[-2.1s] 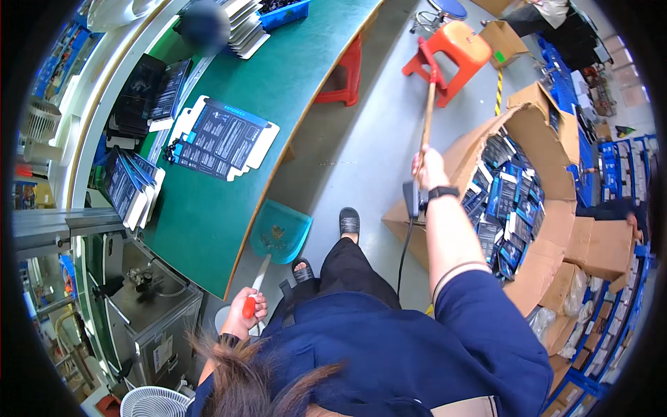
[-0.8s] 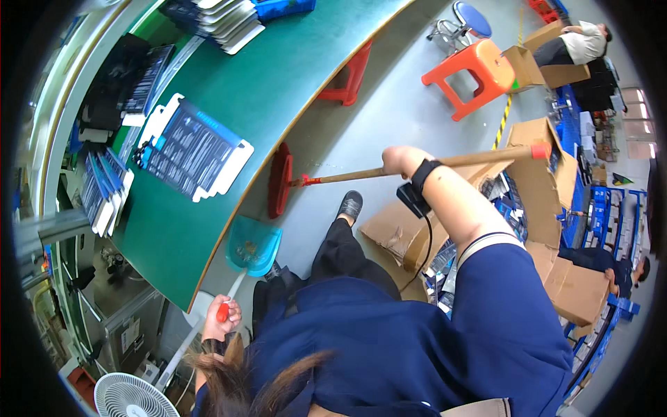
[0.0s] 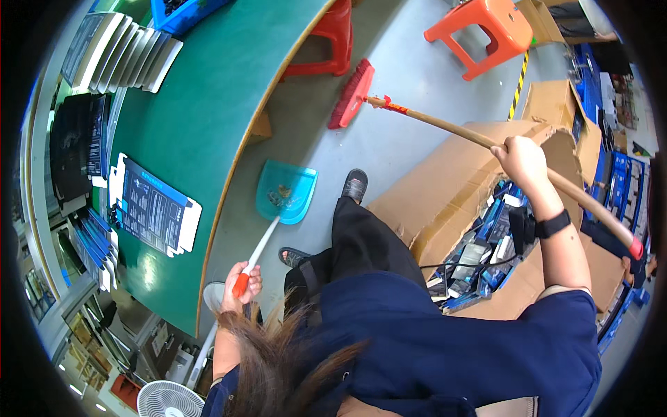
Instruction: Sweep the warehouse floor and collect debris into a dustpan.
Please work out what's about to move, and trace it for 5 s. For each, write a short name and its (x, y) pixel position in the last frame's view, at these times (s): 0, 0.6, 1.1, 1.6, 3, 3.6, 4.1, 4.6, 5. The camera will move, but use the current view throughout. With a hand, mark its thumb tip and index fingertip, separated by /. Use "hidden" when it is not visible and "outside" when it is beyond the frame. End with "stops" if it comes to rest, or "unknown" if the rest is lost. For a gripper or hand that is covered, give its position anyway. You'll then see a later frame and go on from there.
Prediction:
red broom with wooden handle: (438, 123) (342, 211) (283, 232) (329, 203) (356, 234) (437, 179) (443, 99) (366, 109) (427, 105)
teal dustpan with long handle: (285, 195) (271, 217) (293, 221) (310, 217) (276, 225) (286, 220) (304, 174) (311, 153) (320, 174)
left hand: (245, 263)/(255, 269) (246, 258)/(263, 268) (244, 258)/(262, 268) (256, 262)/(273, 268) (241, 262)/(250, 271) (264, 241)/(266, 244) (264, 216)/(271, 224) (268, 214)/(282, 223) (272, 225)/(281, 233)
right hand: (497, 152)/(511, 155) (379, 297)/(388, 296) (319, 262)/(318, 257) (348, 245)/(349, 244) (368, 305)/(372, 304) (455, 268)/(460, 268) (490, 154)/(494, 154) (385, 120)/(388, 118) (458, 121)/(458, 121)

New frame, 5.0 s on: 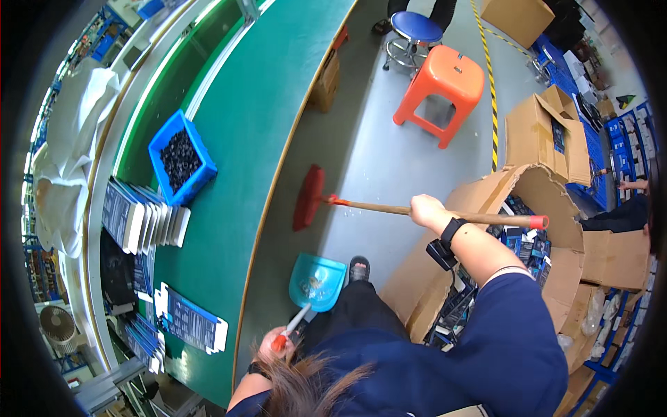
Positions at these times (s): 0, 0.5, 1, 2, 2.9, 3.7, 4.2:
red broom with wooden handle: (386, 208) (414, 203) (373, 297) (389, 262) (390, 245) (392, 253) (453, 180)
teal dustpan with long handle: (316, 285) (314, 251) (304, 246) (310, 234) (303, 258) (326, 230) (327, 188)
left hand: (285, 328)/(292, 333) (284, 291)/(292, 302) (288, 284)/(288, 286) (292, 271)/(294, 273) (288, 301)/(290, 305) (301, 267)/(304, 270) (318, 182)/(318, 184)
right hand: (415, 213)/(417, 211) (444, 245)/(446, 246) (390, 354)/(391, 356) (402, 312)/(398, 321) (389, 289)/(393, 291) (398, 292)/(397, 298) (458, 231)/(468, 242)

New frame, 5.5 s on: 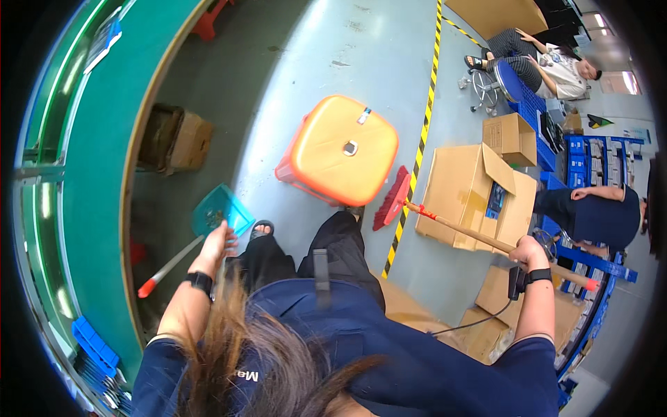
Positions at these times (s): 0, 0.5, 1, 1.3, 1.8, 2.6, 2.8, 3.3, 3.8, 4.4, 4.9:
red broom with wooden handle: (467, 231) (437, 229) (439, 170) (447, 178) (434, 175) (406, 160) (406, 157) (415, 162) (394, 187) (420, 183) (437, 125)
teal dustpan with long handle: (219, 214) (219, 214) (219, 214) (219, 214) (219, 214) (219, 214) (219, 214) (219, 214) (219, 214) (213, 225) (223, 244)
orange plastic stool: (340, 152) (331, 157) (319, 100) (294, 93) (292, 143) (267, 296) (270, 353) (219, 338) (203, 312) (178, 303) (178, 303)
left hand: (224, 221)/(234, 232) (293, 182)/(304, 183) (267, 98)/(280, 103) (232, 120)/(243, 120) (262, 210)/(261, 200) (289, 370)/(279, 348) (296, 394)/(287, 375) (227, 370)/(221, 361) (201, 301)/(208, 293) (171, 262)/(176, 269) (199, 339)/(200, 336)
right hand: (514, 256)/(519, 255) (476, 274)/(480, 292) (471, 203)/(476, 219) (480, 227)/(484, 241) (463, 220)/(468, 233) (440, 165)/(442, 162) (450, 175)/(452, 173) (473, 192)/(479, 185) (464, 219)/(475, 218) (497, 198)/(500, 195) (525, 143)/(533, 139)

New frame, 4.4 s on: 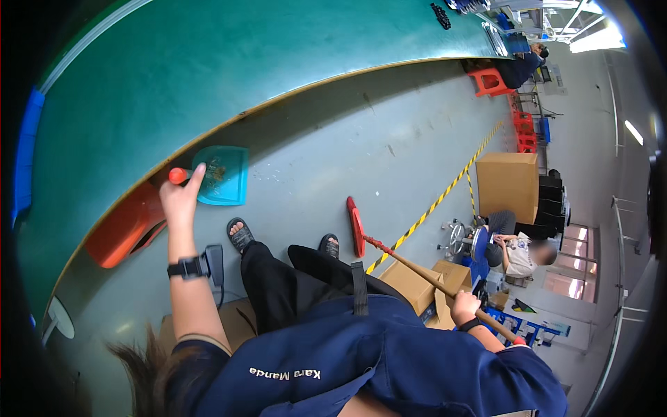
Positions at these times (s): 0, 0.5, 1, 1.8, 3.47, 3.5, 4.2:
red broom with wooden handle: (412, 267) (439, 238) (335, 186) (456, 191) (435, 246) (428, 250) (435, 217)
teal dustpan with long handle: (219, 175) (258, 210) (275, 261) (308, 271) (408, 183) (404, 181) (413, 196)
left hand: (200, 168)/(188, 178) (160, 271)/(159, 268) (235, 355)/(229, 351) (249, 353)/(243, 349) (331, 167)/(314, 171) (329, 163)/(313, 168) (366, 121)/(340, 125)
right hand: (460, 298)/(460, 298) (485, 277)/(490, 277) (391, 205)/(399, 209) (479, 210)/(483, 210) (449, 300)/(446, 305) (443, 306)/(441, 311) (424, 259)/(418, 264)

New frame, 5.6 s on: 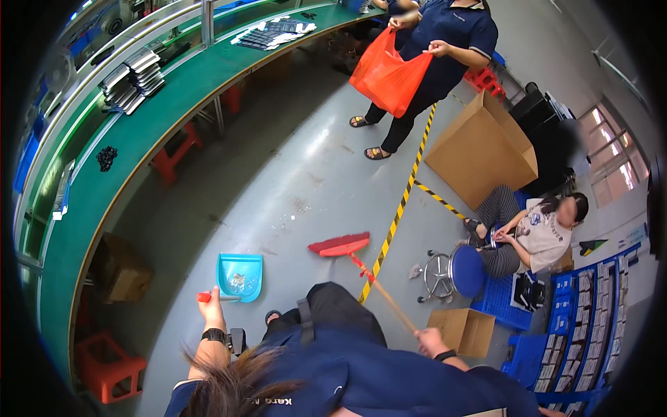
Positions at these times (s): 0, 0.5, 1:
red broom with wooden handle: (377, 286) (369, 229) (265, 245)
teal dustpan with long handle: (239, 278) (240, 277) (240, 345)
left hand: (215, 288)/(210, 293) (205, 320)/(200, 320) outside
right hand: (416, 333)/(417, 338) (424, 266)/(428, 266) (325, 226)/(331, 224)

